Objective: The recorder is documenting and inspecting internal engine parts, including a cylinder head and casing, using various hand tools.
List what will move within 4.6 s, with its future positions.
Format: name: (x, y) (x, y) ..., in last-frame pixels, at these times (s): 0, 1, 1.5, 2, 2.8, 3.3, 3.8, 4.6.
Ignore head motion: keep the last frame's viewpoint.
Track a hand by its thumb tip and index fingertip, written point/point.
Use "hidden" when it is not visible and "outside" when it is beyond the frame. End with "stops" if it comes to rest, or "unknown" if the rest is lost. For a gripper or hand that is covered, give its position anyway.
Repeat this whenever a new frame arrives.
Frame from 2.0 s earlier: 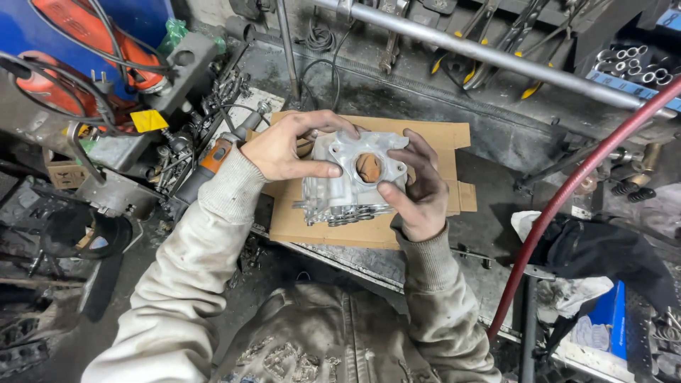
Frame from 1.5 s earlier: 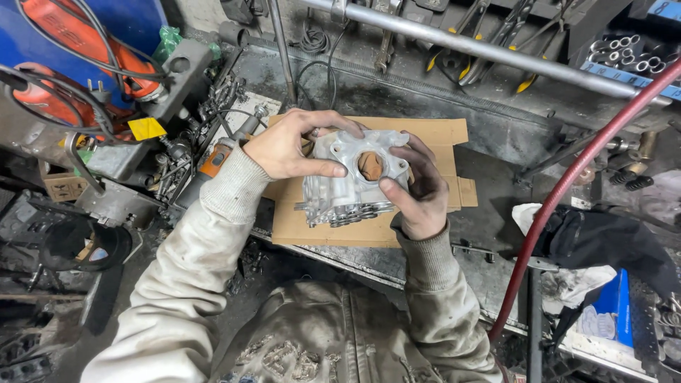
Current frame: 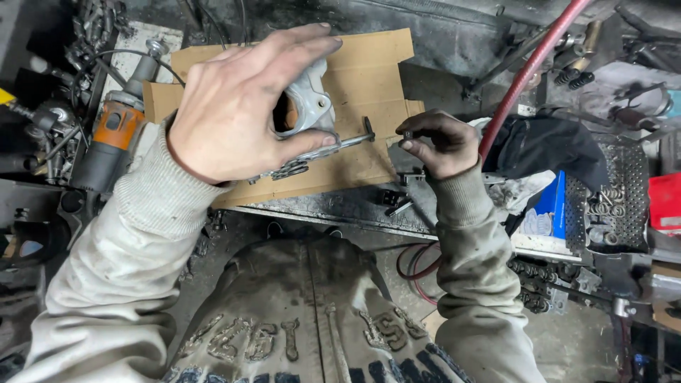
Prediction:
aluminium cylinder head: (293, 119) (284, 116) (286, 115) (281, 127) (270, 127) (266, 125) (250, 132) (269, 130)
steel stamping punch: (368, 129) (368, 129) (368, 129) (386, 94) (196, 49) (238, 29) (132, 35) (196, 59)
steel stamping punch: (408, 135) (390, 125) (376, 146) (368, 153) stops
left hand: (326, 145)/(328, 41) (318, 147)/(310, 18) (321, 147)/(315, 22) (319, 153)/(314, 28) (310, 133)/(298, 19) (305, 128)/(287, 16) (264, 76)/(265, 34) (286, 50)/(282, 28)
right hand: (402, 144)/(408, 130) (395, 133)/(400, 125) (383, 147)/(382, 137) (398, 99)/(399, 86) (343, 21)/(352, 36) outside/(373, 27) (273, 53)/(298, 28) (560, 118)/(540, 122)

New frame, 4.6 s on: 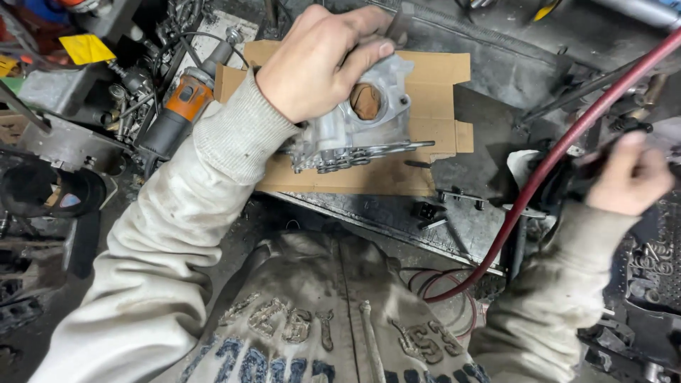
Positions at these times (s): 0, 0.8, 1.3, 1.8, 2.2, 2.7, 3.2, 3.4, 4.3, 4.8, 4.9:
aluminium cylinder head: (353, 119) (347, 118) (348, 124) (344, 127) (344, 126) (350, 125) (350, 125) (350, 124) (364, 123) (376, 138) (365, 121)
hammer with black handle: (519, 247) (556, 248) (599, 170) (550, 111) (547, 106) outside (668, 258) (677, 253) (479, 164) (484, 181) (485, 186)
steel stamping punch: (399, 29) (387, 7) (397, 13) (363, 47) (348, 42) (370, 40) (390, 24) (400, 14) (442, 90) (501, 123) (586, 159)
left hand: (388, 48)/(387, 29) (395, 47)/(394, 19) (397, 49)/(399, 25) (393, 51)/(398, 28) (394, 53)/(396, 28) (395, 56)/(398, 31) (387, 47)/(388, 21) (385, 46)/(383, 20) (386, 99)/(391, 76) (403, 109)/(417, 76) (379, 108)/(383, 69)
right hand: (627, 156)/(604, 157) (592, 210)/(578, 211) (600, 151)/(574, 175) (518, 127)/(550, 134) (514, 122)/(545, 131) (504, 140)/(510, 138) outside/(655, 191) outside/(652, 197) (468, 164)/(486, 161) (428, 119)/(432, 100) (489, 134)/(494, 113)

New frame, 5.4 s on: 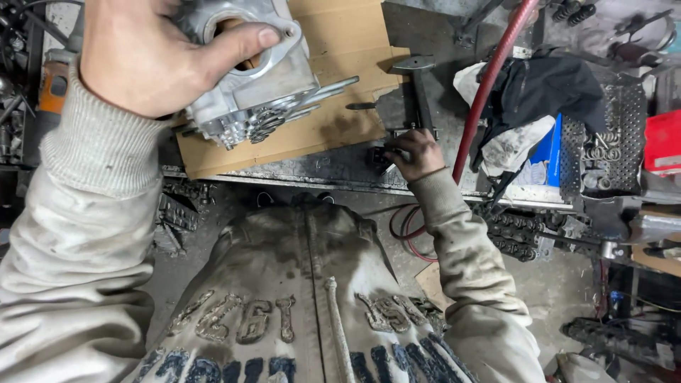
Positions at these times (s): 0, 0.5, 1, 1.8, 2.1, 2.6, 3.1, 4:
aluminium cylinder head: (250, 74) (247, 67) (226, 64) (192, 75) (193, 76) (202, 75) (203, 76) (216, 80)
hammer with black handle: (424, 112) (424, 112) (424, 112) (424, 112) (424, 112) (424, 112) (415, 113) (433, 60)
steel stamping punch: (361, 106) (361, 106) (357, 108) outside outside outside outside outside
left hand: (245, 50)/(227, 8) (250, 42)/outside (260, 51)/outside (246, 53)/outside (240, 46)/outside outside outside outside
right hand: (389, 155)/(393, 144) (371, 155)/(376, 138) (366, 110)/(361, 91) outside outside outside (406, 130)/(432, 104) (499, 63)/(479, 77)

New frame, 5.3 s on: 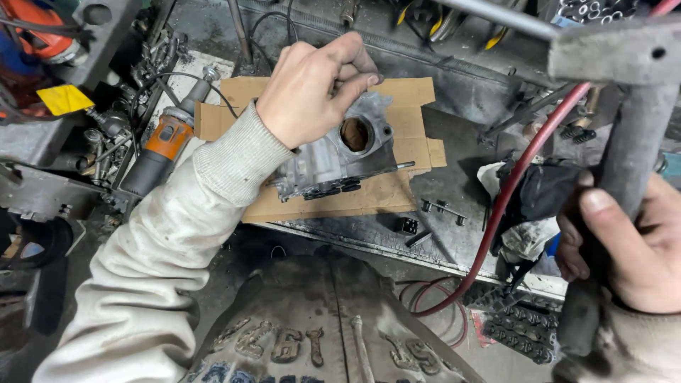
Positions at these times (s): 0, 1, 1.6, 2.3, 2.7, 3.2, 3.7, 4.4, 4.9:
aluminium cylinder head: (338, 149) (350, 137) (350, 114) (369, 136) (352, 138) (338, 150) (333, 153) (327, 155) (336, 148)
hammer with black handle: (617, 186) (441, 202) (430, 201) (430, 201) (430, 201) (430, 201) (430, 201) (430, 201) (435, 207)
steel stamping punch: (375, 79) hidden hidden hidden (418, 75) (392, 65) (386, 73) (364, 66) (375, 68)
left hand: (375, 77)/(363, 70) (352, 75)/(355, 70) (324, 65)/(337, 54) (344, 93)/(369, 59) (360, 94)/(362, 62) (371, 120)/(386, 45) (372, 112)/(380, 59) (364, 81)/(345, 70) (371, 84)/(349, 71)
right hand: (596, 196)/(586, 193) (433, 208)/(447, 206) (471, 88)/(506, 69) (440, 49)/(459, 41) (425, 81)/(428, 73) (417, 47)/(405, 50) (402, 56)/(398, 58) (435, 156)/(440, 150) (427, 217)/(447, 199)

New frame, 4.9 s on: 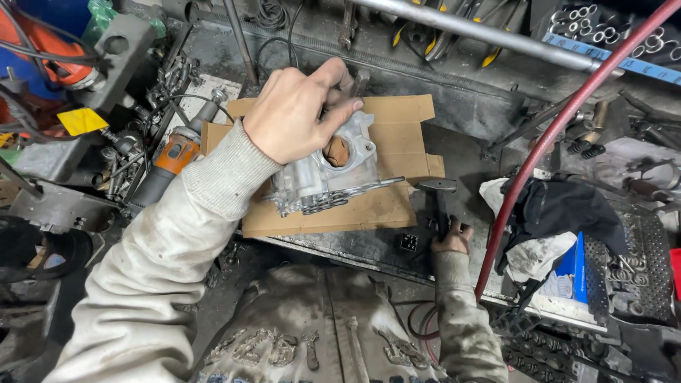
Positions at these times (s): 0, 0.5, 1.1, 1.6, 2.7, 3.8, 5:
aluminium cylinder head: (325, 165) (328, 168) (329, 168) (329, 164) (345, 169) (368, 162) (340, 163)
hammer with black handle: (444, 223) (502, 193) (550, 144) (480, 212) (464, 223) stops
steel stamping punch: (361, 85) (367, 96) (359, 99) (349, 91) (472, 158) (433, 247) hidden
steel stamping punch: (419, 256) (419, 256) (419, 256) (419, 256) (419, 256) (419, 256) (438, 254)
left hand: (357, 101)/(336, 89) (360, 115)/(346, 98) (355, 122)/(341, 100) (349, 112)/(340, 91) (364, 125)/(364, 106) (354, 194)/(373, 118) (342, 209)/(339, 95)
right hand: (435, 234)/(456, 215) (501, 176)/(478, 189) (522, 172)/(521, 163) (466, 216)/(477, 212) (483, 168)/(480, 153) (430, 249)/(434, 244) (438, 256)/(449, 250)

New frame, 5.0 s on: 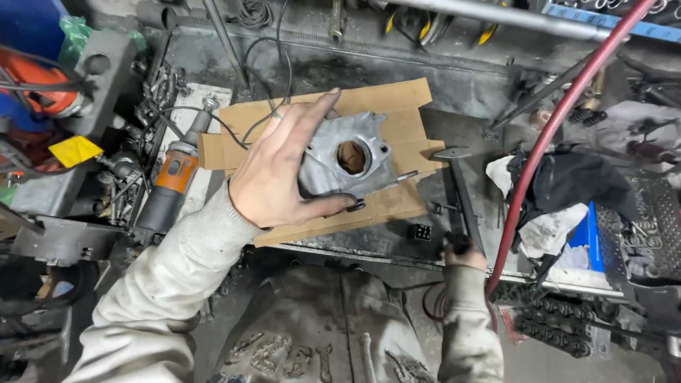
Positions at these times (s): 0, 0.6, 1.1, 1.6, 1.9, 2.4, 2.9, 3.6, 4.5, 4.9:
aluminium cylinder head: (340, 162) (338, 173) (340, 162) (339, 170) (344, 169) (346, 176) (344, 183) (350, 186) (343, 190) (340, 192)
hammer with black handle: (463, 202) (463, 202) (463, 202) (463, 202) (463, 202) (480, 210) (550, 215) hidden hidden hidden
steel stamping punch: (451, 243) (407, 101) (392, 88) (397, 88) (393, 85) (412, 104) (401, 122) (409, 123) (404, 126) (403, 130)
left hand: (347, 208)/(333, 92) (375, 116)/(391, 53) (381, 102)/(387, 69) (388, 113)/(393, 90) (396, 94)/(388, 80) (402, 109)/(402, 81) (397, 128)/(404, 104) (399, 127)/(403, 113) (399, 131)/(405, 113) (397, 139)/(406, 119)
right hand: (451, 245)/(462, 237) (439, 77)/(422, 83) (423, 85)/(407, 73) (397, 88)/(395, 60) (486, 173)/(490, 171) (477, 230)/(488, 217) (539, 239)/(527, 249) outside/(656, 188) (514, 144)/(518, 158) (541, 159)/(544, 154)

